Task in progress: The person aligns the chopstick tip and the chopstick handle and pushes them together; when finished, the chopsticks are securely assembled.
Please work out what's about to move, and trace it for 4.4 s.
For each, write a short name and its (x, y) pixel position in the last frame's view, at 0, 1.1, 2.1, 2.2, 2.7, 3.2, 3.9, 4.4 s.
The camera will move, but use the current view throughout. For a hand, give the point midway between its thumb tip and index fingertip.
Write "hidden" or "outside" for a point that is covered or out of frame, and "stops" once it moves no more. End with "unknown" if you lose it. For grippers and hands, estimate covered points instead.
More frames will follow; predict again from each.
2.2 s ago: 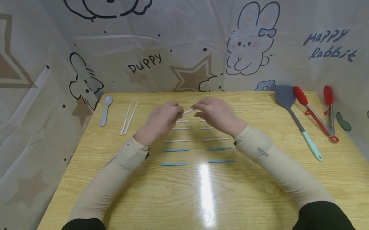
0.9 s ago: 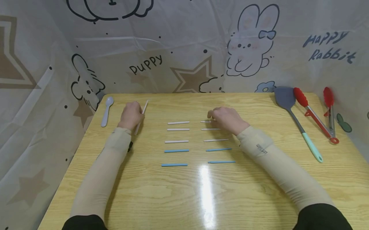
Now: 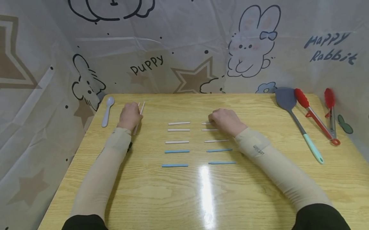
white chopstick handle: (179, 123) (179, 123) (180, 124) (181, 123) (180, 119) (181, 111) (182, 109) (184, 109)
white chopstick tip: (212, 123) (210, 117) (206, 117) (207, 117) (205, 114) (205, 112) (204, 108) (202, 109)
left hand: (141, 115) (165, 111) (182, 124) (182, 124) (181, 119) (184, 112) stops
right hand: (211, 123) (210, 116) (207, 117) (208, 118) (205, 114) (204, 112) stops

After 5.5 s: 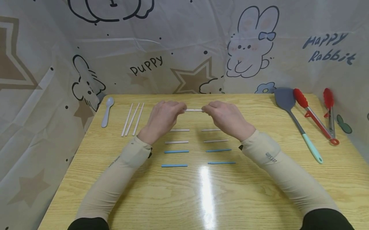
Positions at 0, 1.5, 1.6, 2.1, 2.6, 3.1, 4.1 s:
white chopstick handle: (185, 111) (186, 111) (186, 111) (185, 117) (182, 115) (158, 112) (146, 122)
white chopstick tip: (201, 111) (199, 110) (199, 110) (197, 113) (194, 109) (166, 97) (151, 105)
left hand: (185, 110) (182, 111) (182, 111) (188, 115) (183, 114) (161, 110) (149, 114)
right hand: (206, 111) (208, 110) (208, 110) (202, 111) (195, 109) (200, 116) (206, 127)

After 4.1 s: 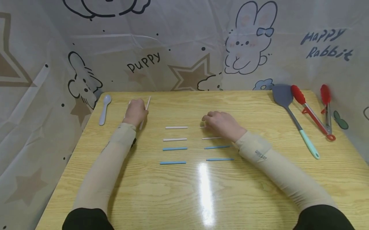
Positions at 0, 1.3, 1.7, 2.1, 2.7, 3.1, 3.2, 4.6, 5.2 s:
white chopstick handle: (176, 128) (176, 128) (176, 128) (176, 128) (177, 128) (181, 121) (181, 120) (180, 118) (183, 112)
white chopstick tip: (210, 127) (211, 125) (210, 119) (207, 114) (206, 114) (205, 115) (205, 115) (200, 117) (199, 112)
left hand: (147, 112) (146, 111) (157, 108) (176, 123) (176, 128) (179, 122) (180, 120) (180, 118) (182, 114)
right hand: (204, 124) (209, 124) (208, 119) (208, 114) (207, 116) (204, 117) (203, 117) (202, 119) (202, 113)

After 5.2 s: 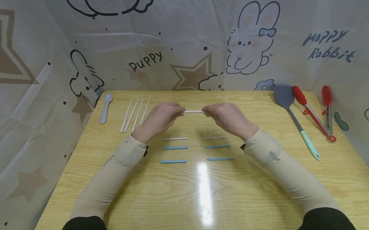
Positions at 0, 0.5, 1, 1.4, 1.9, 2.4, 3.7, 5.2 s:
white chopstick handle: (184, 112) (186, 110) (186, 111) (186, 112) (186, 112) (186, 117) (167, 112) (150, 121)
white chopstick tip: (201, 111) (200, 110) (201, 110) (199, 111) (198, 111) (198, 114) (178, 101) (156, 105)
left hand: (184, 114) (184, 113) (185, 113) (184, 114) (183, 114) (186, 118) (169, 114) (153, 114)
right hand: (203, 113) (203, 112) (204, 113) (204, 112) (202, 112) (202, 115) (207, 124) (212, 136)

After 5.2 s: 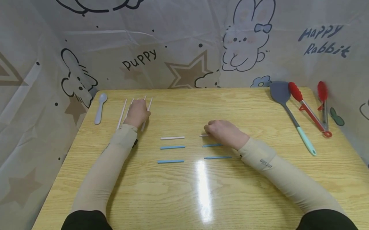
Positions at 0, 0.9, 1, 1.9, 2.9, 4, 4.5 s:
white chopstick handle: (172, 138) (172, 138) (172, 138) (174, 133) (179, 106) (182, 106) (183, 109)
white chopstick tip: (212, 135) (211, 129) (211, 129) (209, 121) (199, 105) (198, 106) (198, 108)
left hand: (149, 113) (178, 129) (179, 131) (177, 132) (183, 106) (184, 108) (184, 110)
right hand: (209, 134) (210, 129) (210, 128) (206, 121) (199, 108) (202, 108) (201, 110)

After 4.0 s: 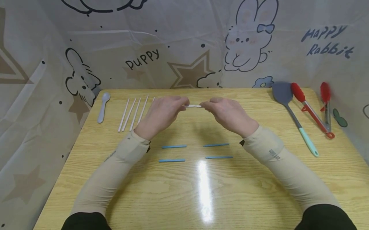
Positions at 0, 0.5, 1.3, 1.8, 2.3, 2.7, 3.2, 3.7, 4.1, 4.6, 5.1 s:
white chopstick handle: (184, 106) (185, 108) (187, 109) (186, 110) (186, 114) (186, 115) (181, 107) (164, 107) (158, 118) stops
white chopstick tip: (200, 106) (200, 108) (201, 109) (199, 109) (198, 111) (198, 111) (196, 94) (174, 92) (165, 100) (161, 104) (159, 102)
left hand: (186, 108) (186, 110) (186, 111) (185, 113) (189, 115) (190, 114) (181, 110) (167, 107) (161, 113) (159, 115) (158, 114)
right hand: (204, 108) (203, 109) (205, 109) (203, 109) (204, 110) (205, 108) (203, 110) (207, 130) (211, 137) (213, 141) (213, 144)

